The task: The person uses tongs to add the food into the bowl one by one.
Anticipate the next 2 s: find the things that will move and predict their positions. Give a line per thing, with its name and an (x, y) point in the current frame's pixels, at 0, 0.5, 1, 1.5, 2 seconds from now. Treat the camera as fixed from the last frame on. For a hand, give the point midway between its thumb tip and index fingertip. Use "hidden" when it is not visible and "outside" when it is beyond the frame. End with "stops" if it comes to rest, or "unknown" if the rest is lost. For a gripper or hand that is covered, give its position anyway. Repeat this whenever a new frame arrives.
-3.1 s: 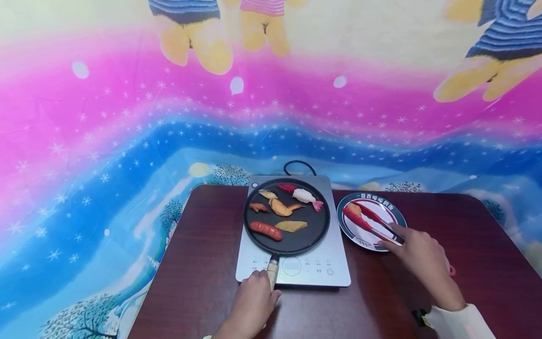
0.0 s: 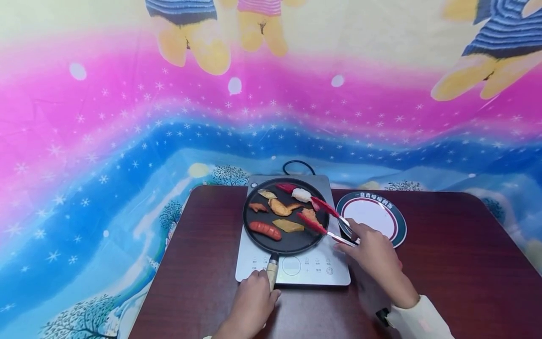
red-tipped metal tongs: (339, 228) (381, 232) (394, 244) stops
right hand: (345, 234) (389, 240) (400, 251) (400, 255) (399, 258)

